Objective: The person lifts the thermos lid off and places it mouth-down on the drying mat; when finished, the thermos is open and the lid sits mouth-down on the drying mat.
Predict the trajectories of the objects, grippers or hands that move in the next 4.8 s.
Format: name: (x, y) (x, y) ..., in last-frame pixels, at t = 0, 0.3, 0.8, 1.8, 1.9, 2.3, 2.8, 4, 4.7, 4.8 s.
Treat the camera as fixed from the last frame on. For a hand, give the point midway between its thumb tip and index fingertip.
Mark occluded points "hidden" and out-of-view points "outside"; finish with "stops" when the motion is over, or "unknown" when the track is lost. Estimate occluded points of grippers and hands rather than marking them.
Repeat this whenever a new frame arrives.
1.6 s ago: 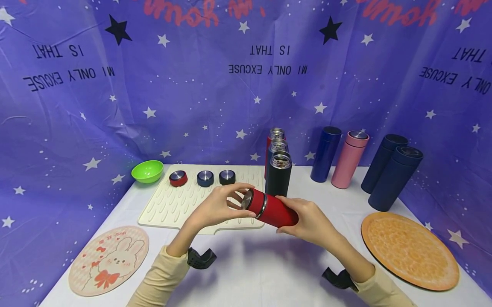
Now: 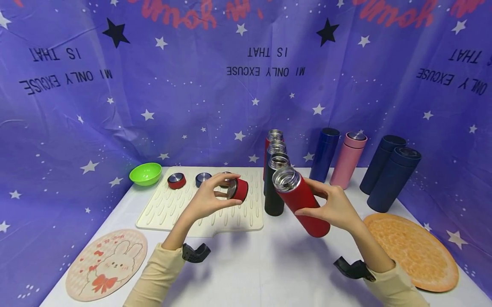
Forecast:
red thermos body: (303, 203) (314, 188) (315, 169) (308, 167) (307, 168) (305, 169) (303, 166) (300, 157) (295, 159) (295, 159)
red thermos lid: (238, 190) (235, 184) (237, 177) (251, 178) stops
left hand: (239, 190) (236, 184) (241, 177) (252, 176) (253, 177) (253, 178) (251, 177) (215, 206) (196, 220) (196, 222)
right hand: (298, 196) (312, 180) (317, 158) (310, 157) (309, 158) (307, 160) (305, 158) (301, 149) (296, 152) (296, 152)

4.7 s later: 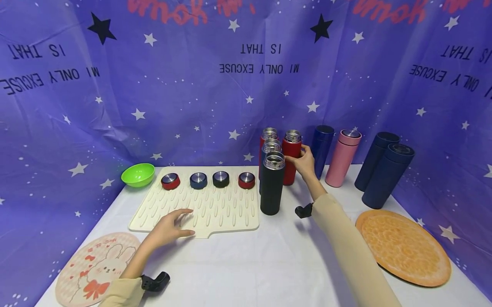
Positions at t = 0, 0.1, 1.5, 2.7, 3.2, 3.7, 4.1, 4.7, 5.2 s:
glossy blue thermos body: (320, 155) (320, 155) (320, 155) (318, 156) (316, 157) (316, 163) (321, 173) (322, 205) (296, 220)
glossy blue thermos lid: (324, 131) (324, 131) (324, 131) (325, 131) (324, 132) (325, 132) (330, 138) (320, 159) (288, 186)
right hand: (291, 150) (291, 151) (323, 150) (322, 145) (320, 147) (322, 147) (330, 155) (324, 177) (299, 203)

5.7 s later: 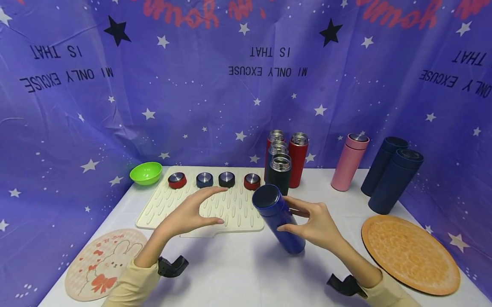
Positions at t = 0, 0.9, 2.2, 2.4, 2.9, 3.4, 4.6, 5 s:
glossy blue thermos body: (284, 227) (271, 227) (271, 228) (271, 228) (271, 231) (275, 223) (282, 217) (288, 229)
glossy blue thermos lid: (268, 200) (246, 205) (245, 201) (245, 202) (242, 211) (243, 202) (249, 201) (252, 210)
left hand: (224, 206) (247, 207) (249, 202) (250, 204) (244, 214) (248, 203) (250, 204) (252, 212)
right hand: (279, 214) (262, 216) (261, 217) (261, 217) (260, 221) (263, 217) (269, 216) (272, 220)

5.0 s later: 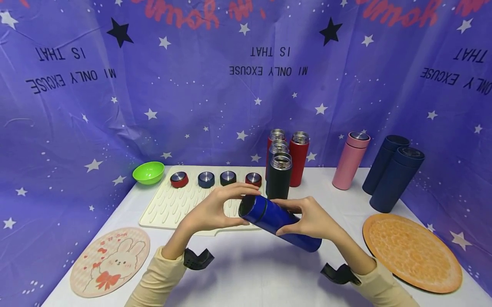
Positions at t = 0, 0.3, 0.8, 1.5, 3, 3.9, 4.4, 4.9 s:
glossy blue thermos body: (288, 227) (287, 224) (278, 214) (283, 218) (290, 225) (289, 219) (288, 213) (294, 210)
glossy blue thermos lid: (252, 208) (252, 207) (249, 203) (251, 204) (253, 208) (253, 204) (246, 196) (227, 192)
left hand: (252, 210) (251, 211) (250, 201) (252, 206) (254, 209) (253, 205) (246, 197) (227, 193)
right hand: (272, 218) (271, 217) (269, 215) (271, 217) (274, 218) (274, 215) (277, 211) (289, 203)

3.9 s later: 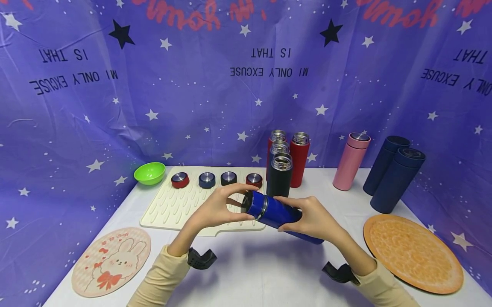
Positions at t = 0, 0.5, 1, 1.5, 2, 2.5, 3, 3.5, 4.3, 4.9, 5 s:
glossy blue thermos body: (289, 219) (288, 214) (294, 211) (304, 204) (311, 189) (311, 182) (308, 182) (308, 178) (300, 174) stops
glossy blue thermos lid: (254, 204) (246, 196) (227, 193) (199, 196) (180, 195) (168, 195) stops
left hand: (254, 205) (246, 197) (227, 193) (199, 196) (180, 195) (169, 193) (171, 193) (171, 193) (194, 200) (191, 214) (189, 216)
right hand: (275, 216) (277, 211) (289, 203) (305, 195) (317, 181) (317, 174) (314, 173) (314, 170) (304, 167) stops

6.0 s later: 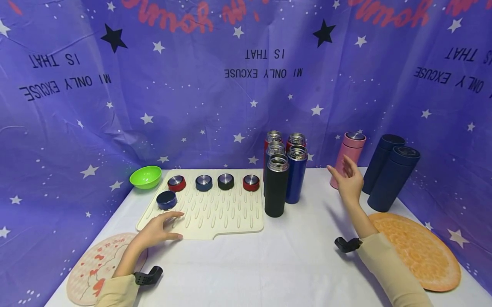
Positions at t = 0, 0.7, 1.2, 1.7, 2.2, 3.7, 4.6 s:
pink thermos with lid: (348, 157) (348, 157) (346, 161) (346, 161) (338, 166) (288, 201) (273, 211)
left hand: (181, 226) (181, 227) (181, 227) (181, 227) (182, 227) (183, 225) (229, 198)
right hand: (336, 161) (356, 148) (350, 151) (348, 150) (344, 155) (289, 192) (269, 207)

